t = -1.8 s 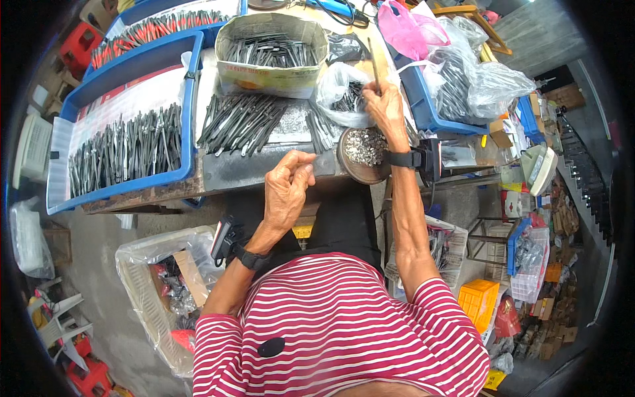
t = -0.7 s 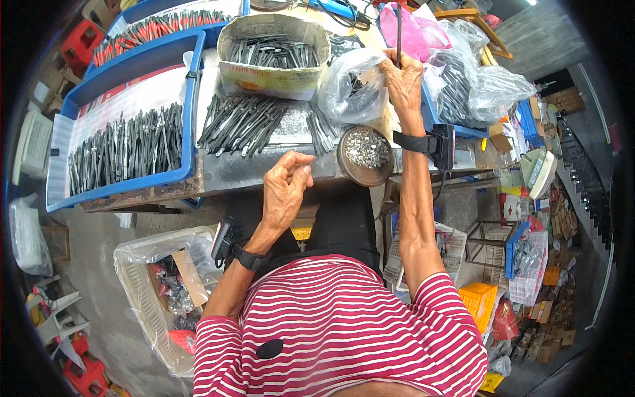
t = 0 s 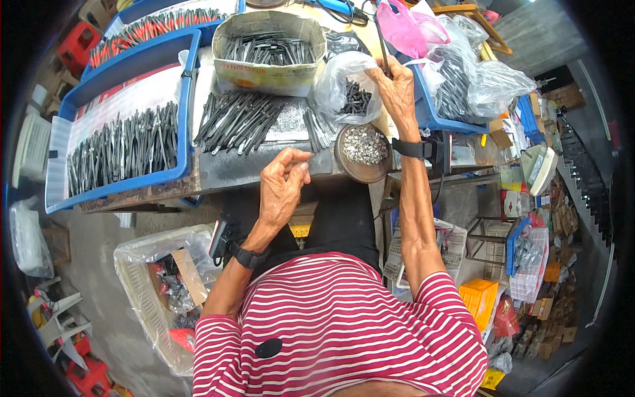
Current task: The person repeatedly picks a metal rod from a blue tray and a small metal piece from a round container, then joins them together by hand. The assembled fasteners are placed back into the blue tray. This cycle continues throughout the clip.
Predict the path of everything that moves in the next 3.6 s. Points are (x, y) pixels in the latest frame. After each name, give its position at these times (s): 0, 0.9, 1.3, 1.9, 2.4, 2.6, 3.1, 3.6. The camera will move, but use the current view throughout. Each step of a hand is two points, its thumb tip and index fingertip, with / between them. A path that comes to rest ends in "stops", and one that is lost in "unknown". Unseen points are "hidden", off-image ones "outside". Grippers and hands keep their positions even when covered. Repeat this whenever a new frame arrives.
small hammer with thin metal handle: (385, 60) (375, 80) (349, 104) (375, 98) (385, 97) (398, 108) (375, 142) (372, 147)
small black insert piece: hidden hidden hidden hidden hidden (373, 104) (338, 148) (339, 151)
left hand: (305, 164)/(311, 159) (307, 164)/(310, 157) (306, 163)/(310, 156) (315, 162)/(317, 154) (318, 161)/(320, 153) (320, 158)/(322, 150) (321, 164)/(323, 155) (319, 170)/(324, 162)
right hand: (367, 66)/(371, 64) (366, 95)/(367, 86) (356, 113)/(353, 102) (363, 104)/(367, 103) (373, 100)/(376, 88) (376, 105)/(374, 98) (349, 139)/(341, 136) (349, 139)/(342, 138)

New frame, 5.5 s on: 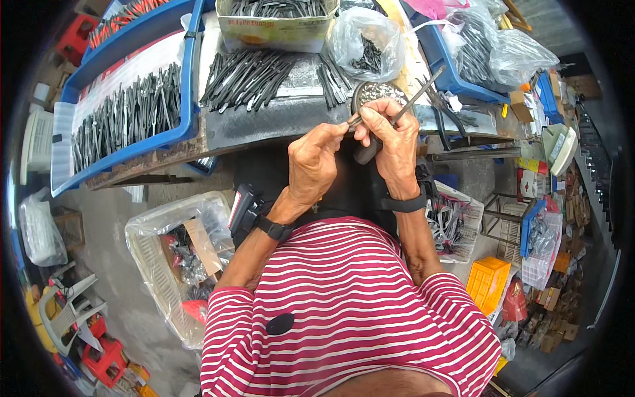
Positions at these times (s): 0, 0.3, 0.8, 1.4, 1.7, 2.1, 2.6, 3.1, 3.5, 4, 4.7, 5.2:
small hammer with thin metal handle: (397, 116) (395, 120) (390, 104) (402, 89) (420, 57) (406, 53) (416, 60) (430, 64) (429, 72) (387, 78) (384, 92) (386, 95)
slim dark metal strip: (347, 125) (346, 129) (343, 118) (333, 99) (330, 99) (329, 103) (330, 104) (330, 105) (329, 104) (330, 94) (343, 100) (344, 102)
small black insert piece: (356, 120) (354, 126) (351, 111) (340, 89) (337, 89) (337, 95) (339, 94) (339, 95) (339, 96) (336, 83) hidden hidden
left hand: (334, 138)/(342, 129) (331, 134)/(343, 130) (337, 124)/(342, 120) (326, 104)/(329, 99) (324, 105)/(323, 103) (325, 107)/(324, 105) (326, 109)/(325, 107) (324, 109)/(323, 106) (324, 108)/(325, 106) (326, 99)/(329, 94) (325, 116)/(334, 105) (321, 124)/(335, 106)
right hand: (366, 110)/(363, 113) (361, 115)/(361, 119) (356, 98)/(354, 101) (370, 75)/(362, 74) (408, 48)/(398, 36) (377, 48)/(361, 44) (389, 55)/(379, 50) (407, 55)/(404, 47) (402, 66)/(399, 61) (359, 85)/(356, 73) (361, 96)/(353, 88) (361, 100)/(354, 93)

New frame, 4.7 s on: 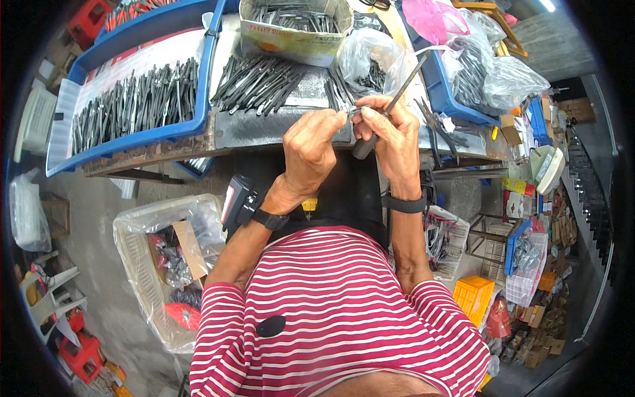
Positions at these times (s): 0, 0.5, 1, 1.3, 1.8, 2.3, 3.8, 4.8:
small hammer with thin metal handle: (388, 109) (389, 111) (392, 112) (394, 116) (394, 110) (415, 69) (427, 114) (404, 151)
slim dark metal strip: (349, 113) (350, 115) (352, 116) (351, 116) (348, 112) (337, 112) (343, 106) (361, 134)
left hand: (331, 126)/(341, 117) (326, 134)/(342, 118) (336, 126)/(345, 118) (339, 125)/(346, 118) (339, 119)/(342, 114) (333, 118)/(334, 112) (337, 113)/(339, 108) (355, 142)/(354, 137)
right hand: (366, 110)/(359, 103) (366, 114)/(360, 108) (367, 109)/(364, 111) (366, 109)/(368, 115) (374, 101)/(370, 103) (393, 67)/(383, 58) (415, 108)/(411, 101) (388, 156)/(397, 136)

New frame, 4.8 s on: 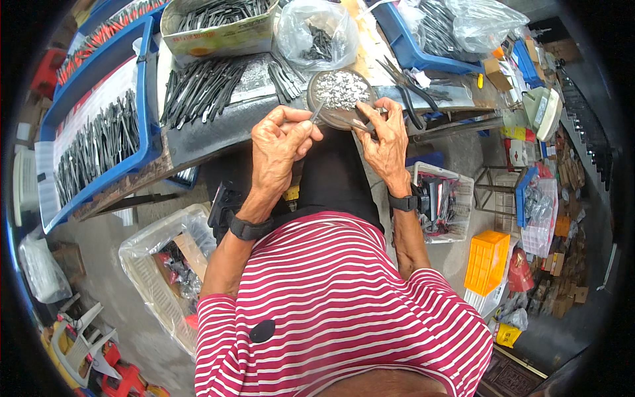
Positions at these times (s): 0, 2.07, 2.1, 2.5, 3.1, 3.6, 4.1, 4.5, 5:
small hammer with thin metal handle: (374, 119) (381, 117) (381, 116) (374, 116) (366, 109) (354, 113) (348, 99) (349, 97) (361, 86)
slim dark metal strip: (316, 113) (323, 112) (322, 112) (322, 114) (320, 112) (307, 100) (298, 97) (283, 99) (278, 101)
left hand: (310, 123)/(309, 117) (316, 123)/(319, 113) (316, 123)/(319, 113) (315, 124)/(319, 114) (313, 125)/(316, 115) (303, 114)/(305, 103) (294, 111)/(295, 100) (282, 108)/(282, 99) (275, 110)/(276, 101)
right hand: (358, 127)/(363, 105) (334, 119)/(338, 111) (332, 119)/(336, 110) (327, 117)/(332, 107) (326, 114)/(337, 94) (315, 101)/(320, 85) (312, 89)/(317, 82) (315, 90)/(315, 83) (331, 88)/(327, 83)

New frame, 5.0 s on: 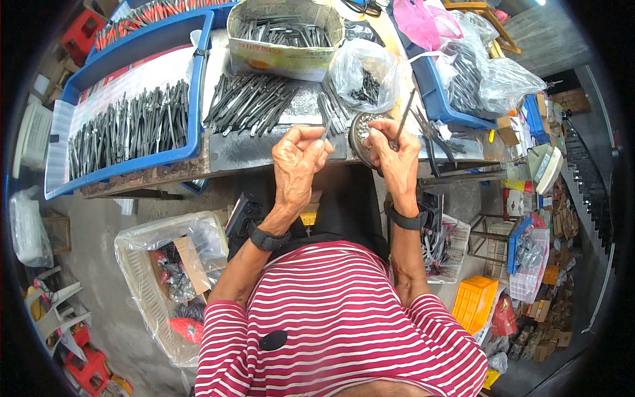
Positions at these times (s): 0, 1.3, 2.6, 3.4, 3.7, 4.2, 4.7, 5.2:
small hammer with thin metal handle: (399, 133) (410, 133) (390, 175) (393, 159) (391, 164) (392, 139) (383, 125) (376, 117)
slim dark metal strip: (325, 132) (328, 138) (349, 147) (351, 147) (352, 148) (349, 133) (342, 124) (332, 116)
left hand: (322, 140)/(323, 132) (324, 146)/(325, 136) (342, 158)/(344, 149) (344, 158)/(347, 149) (343, 158)/(348, 150) (339, 146)/(344, 138) (329, 136)/(333, 127) (325, 131)/(328, 123)
right hand: (373, 130)/(369, 124) (398, 137)/(395, 130) (384, 173)/(385, 163) (355, 153)/(360, 147) (355, 152)/(363, 143) (353, 137)/(368, 118) (345, 128)/(350, 103) (336, 120)/(347, 94)

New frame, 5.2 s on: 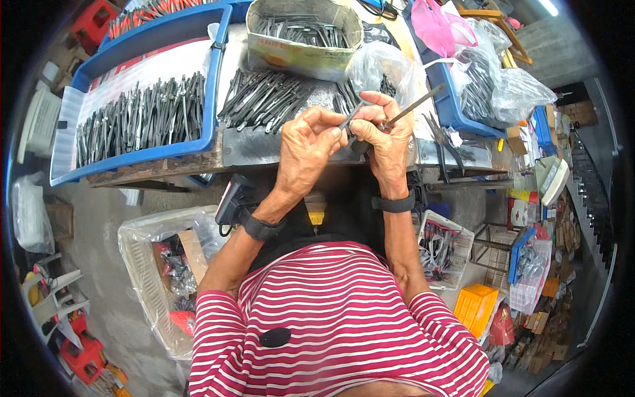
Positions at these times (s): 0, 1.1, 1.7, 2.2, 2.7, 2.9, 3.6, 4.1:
small hammer with thin metal handle: (392, 121) (375, 116) (372, 114) (369, 117) (371, 119) (371, 119) (373, 129) (361, 125)
slim dark metal strip: (348, 117) (336, 106) (334, 107) (335, 105) (338, 102) (335, 104) (338, 124) (335, 128)
left hand: (341, 132)/(344, 124) (327, 122)/(332, 112) (323, 120)/(329, 113) (329, 117)/(330, 109) (329, 119)/(332, 111) (330, 121)/(330, 112) (334, 132)/(339, 125) (332, 134)/(334, 125)
right hand: (352, 121)/(363, 96) (341, 109)/(344, 98) (339, 108)/(341, 97) (340, 108)/(342, 99) (341, 106)/(341, 105) (342, 109)/(339, 103) (346, 118)/(344, 124) (345, 113)/(331, 130)

